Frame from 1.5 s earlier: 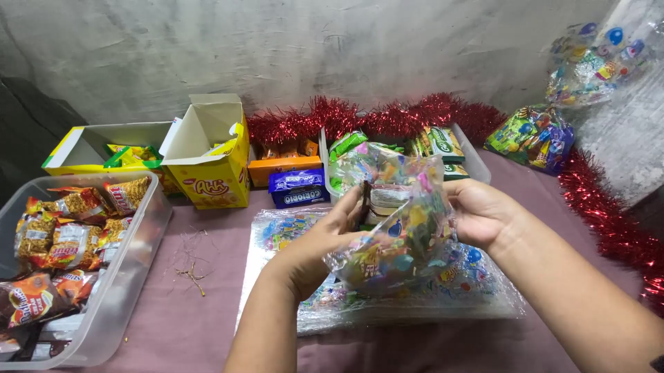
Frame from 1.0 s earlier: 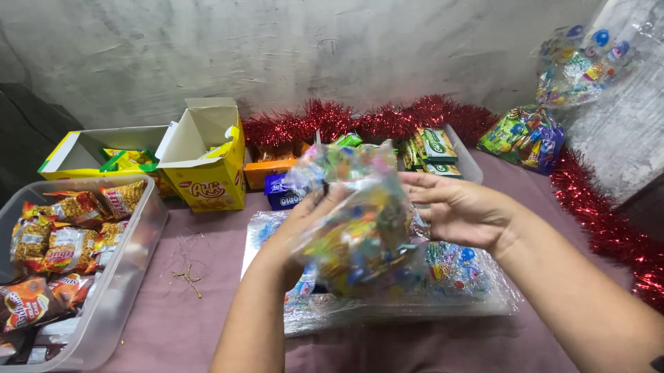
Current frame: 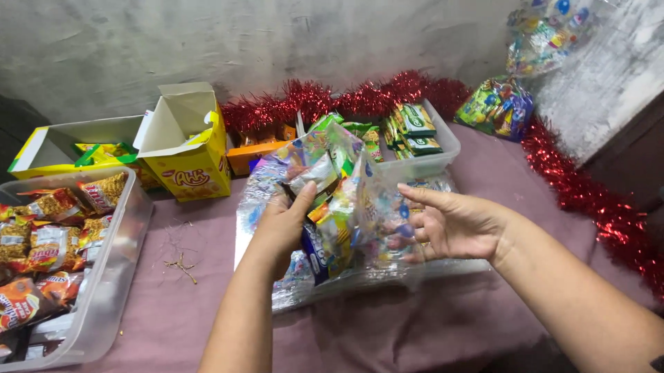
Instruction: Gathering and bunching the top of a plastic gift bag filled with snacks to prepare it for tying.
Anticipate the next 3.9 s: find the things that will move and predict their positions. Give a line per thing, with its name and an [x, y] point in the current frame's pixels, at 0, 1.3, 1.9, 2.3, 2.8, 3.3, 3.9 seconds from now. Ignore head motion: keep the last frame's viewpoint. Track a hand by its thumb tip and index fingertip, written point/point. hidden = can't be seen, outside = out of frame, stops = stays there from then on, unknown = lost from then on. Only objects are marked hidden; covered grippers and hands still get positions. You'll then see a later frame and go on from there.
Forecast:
balloon-print clear gift bag filled with snacks: [332, 212] [320, 206] [320, 203] [323, 200] [319, 202] stops
right hand: [399, 189]/[385, 208] [382, 186]/[361, 191] [381, 185]/[360, 190] [383, 184]/[362, 190] [380, 185]/[357, 188] [380, 188]/[357, 192] [380, 193]/[357, 195]

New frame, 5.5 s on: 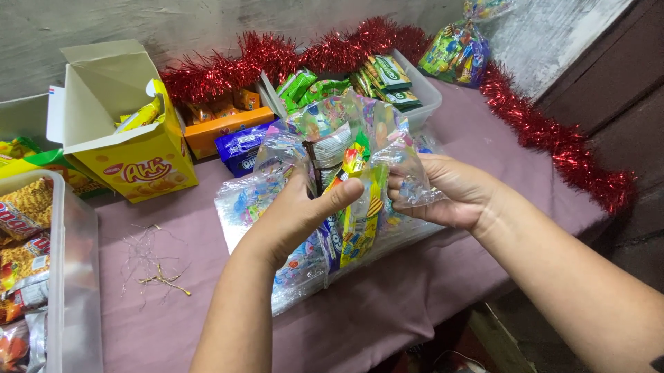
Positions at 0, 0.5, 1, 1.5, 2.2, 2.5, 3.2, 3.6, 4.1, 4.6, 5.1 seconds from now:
balloon-print clear gift bag filled with snacks: [347, 178] [348, 180] [347, 178] [359, 181] [365, 190] [374, 187] [366, 197] [353, 161] [367, 170] [344, 184] [331, 195]
left hand: [378, 168]/[312, 147] [380, 166]/[315, 148] [372, 199]/[311, 156] [353, 209]/[332, 169] [382, 194]/[365, 174] [306, 202]/[323, 202] [294, 145]/[321, 170] [292, 126]/[337, 144] [315, 148]/[326, 147] [293, 162]/[295, 157] [280, 170]/[266, 198]
right hand: [379, 166]/[376, 158] [384, 168]/[379, 164] [390, 154]/[385, 163] [477, 73]/[414, 111] [418, 140]/[414, 130] [470, 65]/[478, 26] [491, 106]/[458, 18] [441, 159]/[386, 102] [420, 115]/[407, 128] [461, 100]/[435, 94] [478, 98]/[474, 81]

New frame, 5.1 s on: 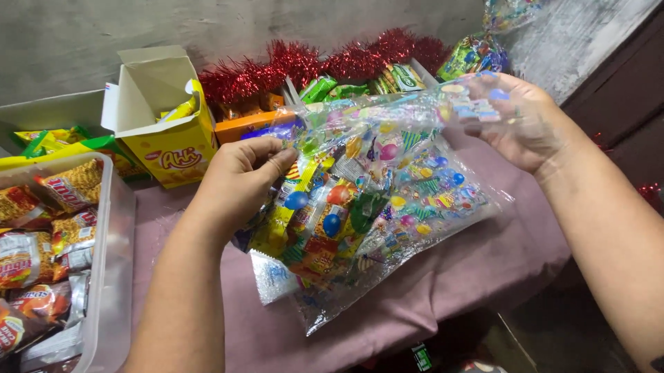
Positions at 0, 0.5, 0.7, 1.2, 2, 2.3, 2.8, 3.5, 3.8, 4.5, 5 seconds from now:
balloon-print clear gift bag filled with snacks: [340, 181] [337, 187] [336, 189] [338, 189] [333, 192] [333, 192] [334, 194] [335, 199] [341, 206] [345, 227] [352, 226]
left hand: [295, 154]/[281, 177] [292, 160]/[279, 180] [290, 160]/[272, 183] [292, 161]/[276, 184] [288, 159]/[278, 182] [288, 161]/[279, 183] [289, 162]/[278, 185] [286, 159]/[282, 178] [295, 167]/[286, 185] [288, 186]/[298, 197] [295, 189]/[305, 203]
right hand: [482, 97]/[481, 82] [464, 98]/[458, 90] [476, 88]/[468, 86] [479, 87]/[472, 89] [475, 90]/[470, 88] [473, 96]/[467, 88] [473, 98]/[467, 94] [473, 96]/[436, 100] [462, 104]/[421, 130] [434, 147]/[400, 144] [440, 139]/[416, 131]

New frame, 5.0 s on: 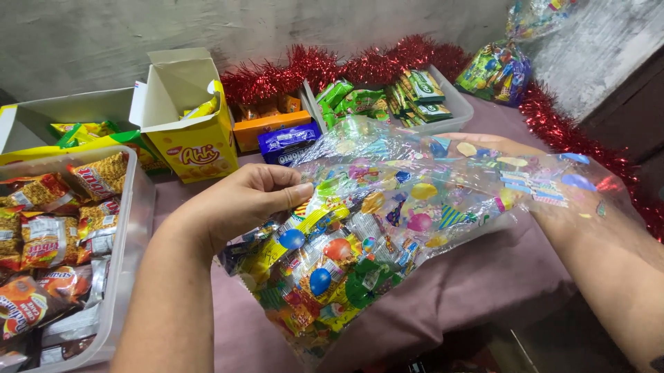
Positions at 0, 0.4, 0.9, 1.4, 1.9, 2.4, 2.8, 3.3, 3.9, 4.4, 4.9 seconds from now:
balloon-print clear gift bag filled with snacks: [360, 230] [364, 215] [368, 204] [335, 178] [325, 176] [318, 172] [330, 165] [332, 171] [353, 184] [345, 131] [358, 131]
left hand: [305, 190]/[314, 204] [314, 173]/[322, 189] [322, 175]/[313, 188] [278, 159]/[278, 165] [276, 162]/[277, 171] [270, 147]/[274, 159] [285, 138]/[288, 154] [290, 146]/[289, 154] [306, 148]/[302, 155] [279, 126]/[287, 128] [291, 121]/[299, 127]
right hand: [453, 147]/[430, 138] [444, 130]/[422, 120] [450, 87]/[441, 75] [466, 107]/[446, 62] [459, 80]/[442, 89] [440, 78]/[434, 96] [444, 55]/[463, 82] [446, 78]/[447, 72] [434, 75]/[436, 81] [459, 41]/[420, 81] [454, 48]/[413, 102]

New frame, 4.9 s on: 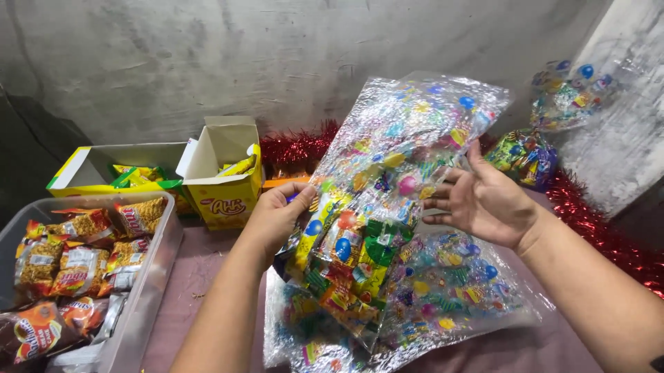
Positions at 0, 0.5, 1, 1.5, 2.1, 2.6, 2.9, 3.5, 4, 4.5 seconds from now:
balloon-print clear gift bag filled with snacks: [376, 205] [348, 222] [370, 214] [374, 216] [385, 182] [377, 181] [375, 183] [348, 180] [367, 184] [372, 180]
left hand: [314, 189]/[320, 195] [284, 207]/[291, 213] [304, 204]/[309, 210] [315, 203]/[321, 207] [332, 197]/[338, 208] [328, 179]/[338, 184] [328, 185]/[341, 187] [301, 177]/[311, 173] [317, 178]/[329, 184] [318, 176]/[330, 180]
right hand: [473, 141]/[431, 185] [456, 152]/[409, 198] [474, 140]/[416, 162] [469, 142]/[469, 152] [421, 169]/[421, 174] [428, 172]/[431, 173] [428, 163]/[426, 166] [450, 153]/[433, 156] [431, 167]/[426, 158] [443, 134]/[432, 144]

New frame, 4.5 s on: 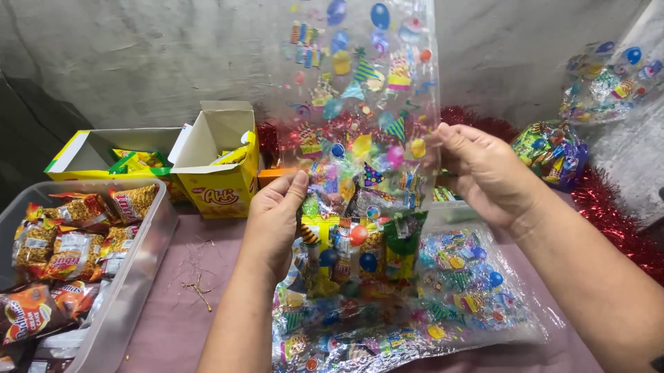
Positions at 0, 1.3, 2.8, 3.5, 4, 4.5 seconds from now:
balloon-print clear gift bag filled with snacks: [361, 176] [369, 161] [370, 184] [359, 176] [360, 181] [366, 185]
left hand: [302, 170]/[317, 174] [334, 179]/[326, 176] [315, 189]/[338, 213] [356, 186]/[343, 182] [361, 188]/[351, 191] [358, 191]/[348, 190]
right hand: [443, 127]/[430, 138] [422, 161]/[418, 175] [425, 184]/[419, 184] [418, 173]/[408, 172] [413, 179]/[414, 174] [410, 187]/[417, 193]

